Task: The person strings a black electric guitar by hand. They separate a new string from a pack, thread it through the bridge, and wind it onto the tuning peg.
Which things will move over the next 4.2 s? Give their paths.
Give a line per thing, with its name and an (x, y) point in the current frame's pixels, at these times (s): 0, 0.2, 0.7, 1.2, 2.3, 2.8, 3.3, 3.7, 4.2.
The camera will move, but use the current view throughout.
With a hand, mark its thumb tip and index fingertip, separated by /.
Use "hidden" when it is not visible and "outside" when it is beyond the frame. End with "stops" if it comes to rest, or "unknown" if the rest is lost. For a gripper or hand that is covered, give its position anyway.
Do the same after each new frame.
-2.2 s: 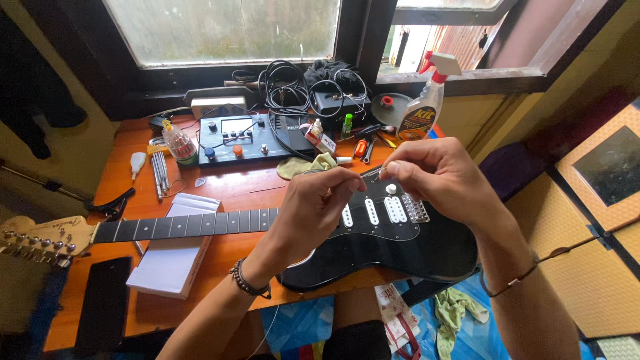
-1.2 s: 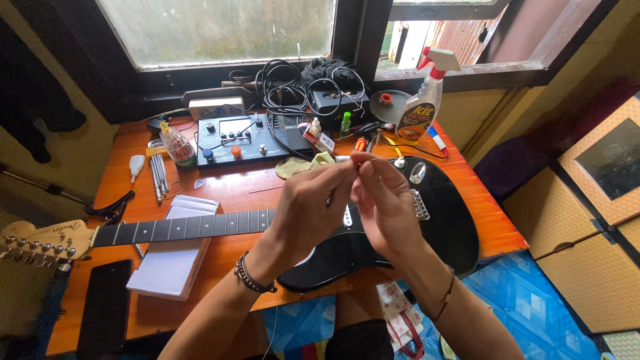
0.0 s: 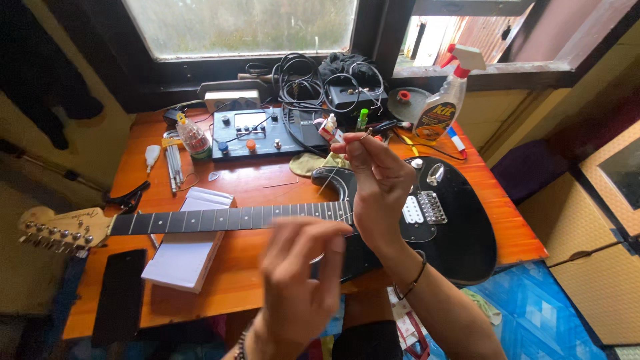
bunch of thin metal guitar strings: (330, 176) (325, 183) (333, 188) (332, 188) (399, 192) (417, 206) (418, 238) (395, 292) (377, 283)
left hand: (335, 236)/(348, 232) (347, 231)/(361, 242) (236, 208)/(257, 213) (188, 207)/(206, 224) (173, 192)/(192, 205) (169, 177)/(187, 189) (228, 184)/(240, 208) (278, 189)/(285, 210) (358, 170)/(361, 206)
right hand: (352, 144)/(343, 139) (349, 145)/(341, 141) (370, 163)/(364, 154) (414, 154)/(408, 143) unknown

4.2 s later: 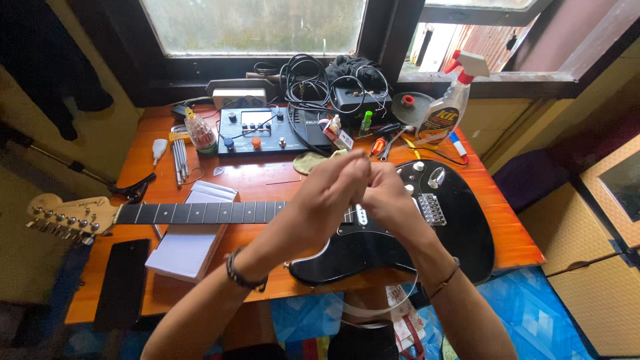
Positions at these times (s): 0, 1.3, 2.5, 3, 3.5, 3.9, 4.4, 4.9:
bunch of thin metal guitar strings: (375, 270) (357, 259) (350, 241) (381, 221) (390, 213) (396, 207) (388, 207) (365, 213)
left hand: (361, 159)/(362, 193) (343, 122)/(353, 135) (324, 193)/(325, 198) (293, 200)/(299, 214) (289, 220)/(295, 235) (282, 232)/(285, 247) (289, 203)/(309, 186) (357, 200)/(355, 223)
right hand: (333, 186)/(333, 191) (323, 196)/(321, 203) (346, 174)/(338, 179) (392, 167)/(386, 176) (398, 168)/(392, 178) (398, 164)/(395, 180) (378, 175)/(376, 191) (362, 176)/(359, 191)

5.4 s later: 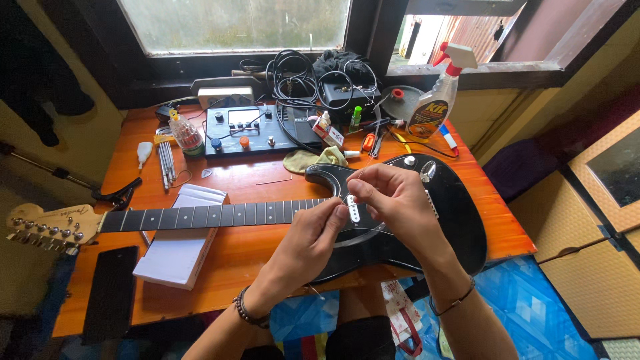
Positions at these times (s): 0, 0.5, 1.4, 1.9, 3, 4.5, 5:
bunch of thin metal guitar strings: (355, 220) (355, 220) (348, 240) (345, 234) (336, 245) (349, 240) (347, 243)
left hand: (344, 203)/(347, 230) (340, 204)/(343, 234) (326, 193)/(326, 226) (330, 209)/(327, 238) (319, 219)/(315, 246) (336, 218)/(333, 240) (327, 222)/(324, 244)
right hand: (350, 182)/(347, 183) (355, 186)/(355, 172) (352, 231)/(341, 225) (363, 198)/(356, 201) (381, 214)/(374, 211) (389, 239)/(385, 227) (386, 237)/(378, 240)

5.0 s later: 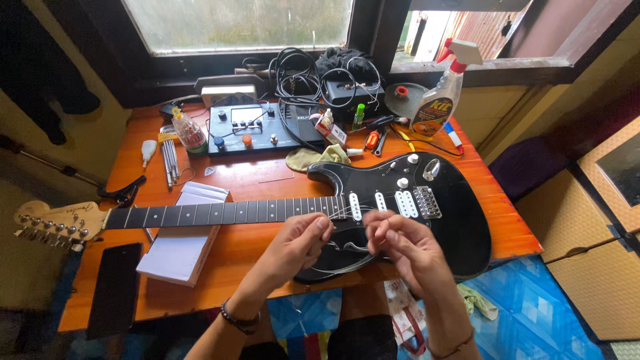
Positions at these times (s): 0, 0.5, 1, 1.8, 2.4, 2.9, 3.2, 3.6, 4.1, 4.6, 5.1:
bunch of thin metal guitar strings: (348, 240) (353, 245) (360, 247) (353, 261) (348, 253) (348, 250) (348, 255) (354, 264) (347, 250) (334, 246) (335, 240)
left hand: (328, 219)/(324, 241) (326, 225)/(332, 249) (337, 229)/(342, 254) (326, 236)/(324, 257) (322, 231)/(318, 251) (328, 227)/(325, 246) (338, 233)/(331, 252) (339, 235)/(329, 254) (330, 223)/(320, 240) (318, 212)/(312, 232) (317, 211)/(312, 233)
right hand: (387, 234)/(379, 237) (413, 213)/(397, 220) (422, 222)/(424, 239) (385, 228)/(377, 230) (393, 229)/(380, 236) (377, 244)/(375, 252) (367, 280)/(369, 294) (384, 280)/(389, 304) (386, 291)/(394, 287) (363, 261)/(359, 268) (376, 246)/(360, 234)

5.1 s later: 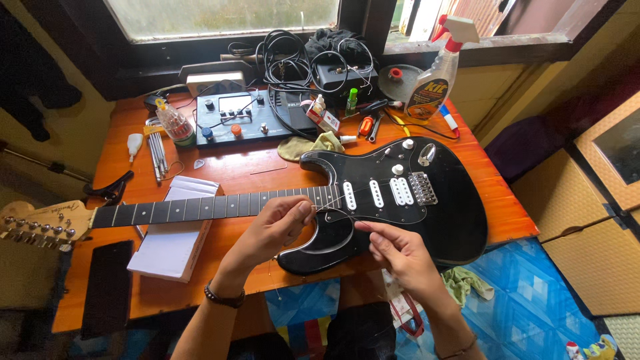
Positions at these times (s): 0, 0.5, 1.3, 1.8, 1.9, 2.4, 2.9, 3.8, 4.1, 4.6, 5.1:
bunch of thin metal guitar strings: (328, 232) (343, 247) (336, 235) (336, 231) (335, 233) (340, 235) (339, 233) (337, 230) (335, 228) (337, 221) (350, 232)
left hand: (308, 204)/(304, 226) (317, 216)/(312, 235) (312, 208)/(317, 228) (309, 211)/(310, 232) (312, 216)/(314, 233) (322, 226)/(326, 237) (329, 237)/(333, 243) (310, 234)/(320, 239) (302, 228)/(311, 230) (298, 214)/(313, 229) (313, 212)/(315, 232)
right hand: (371, 237)/(355, 225) (364, 240)/(353, 245) (352, 266)/(339, 272) (357, 238)/(347, 248) (354, 238)/(344, 242) (358, 227)/(344, 243) (358, 224)/(343, 224) (352, 235)/(349, 212) (359, 234)/(356, 214) (382, 221)/(369, 224) (375, 221)/(364, 211)

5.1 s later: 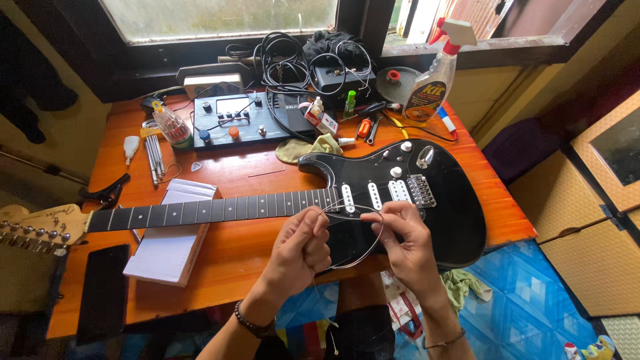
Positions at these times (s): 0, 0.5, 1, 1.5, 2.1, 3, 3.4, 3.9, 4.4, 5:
bunch of thin metal guitar strings: (350, 235) (355, 233) (359, 238) (358, 242) (346, 231) (335, 225) (326, 216) (329, 220) (348, 231) (354, 228)
left hand: (312, 215)/(315, 235) (309, 212)/(312, 232) (320, 215)/(319, 234) (323, 211)/(322, 230) (317, 201)/(320, 219) (299, 209)/(308, 226) (290, 207)/(301, 222) (290, 200)/(296, 213) (313, 212)/(316, 227) (312, 207)/(320, 221)
right hand: (375, 224)/(364, 214) (413, 221)/(401, 225) (430, 219)/(423, 225) (429, 219)/(427, 224) (354, 247)/(349, 256) (336, 252)/(329, 253) (349, 244)/(348, 250) (353, 248)/(346, 255) (368, 244)/(363, 249) (390, 241)/(392, 246)

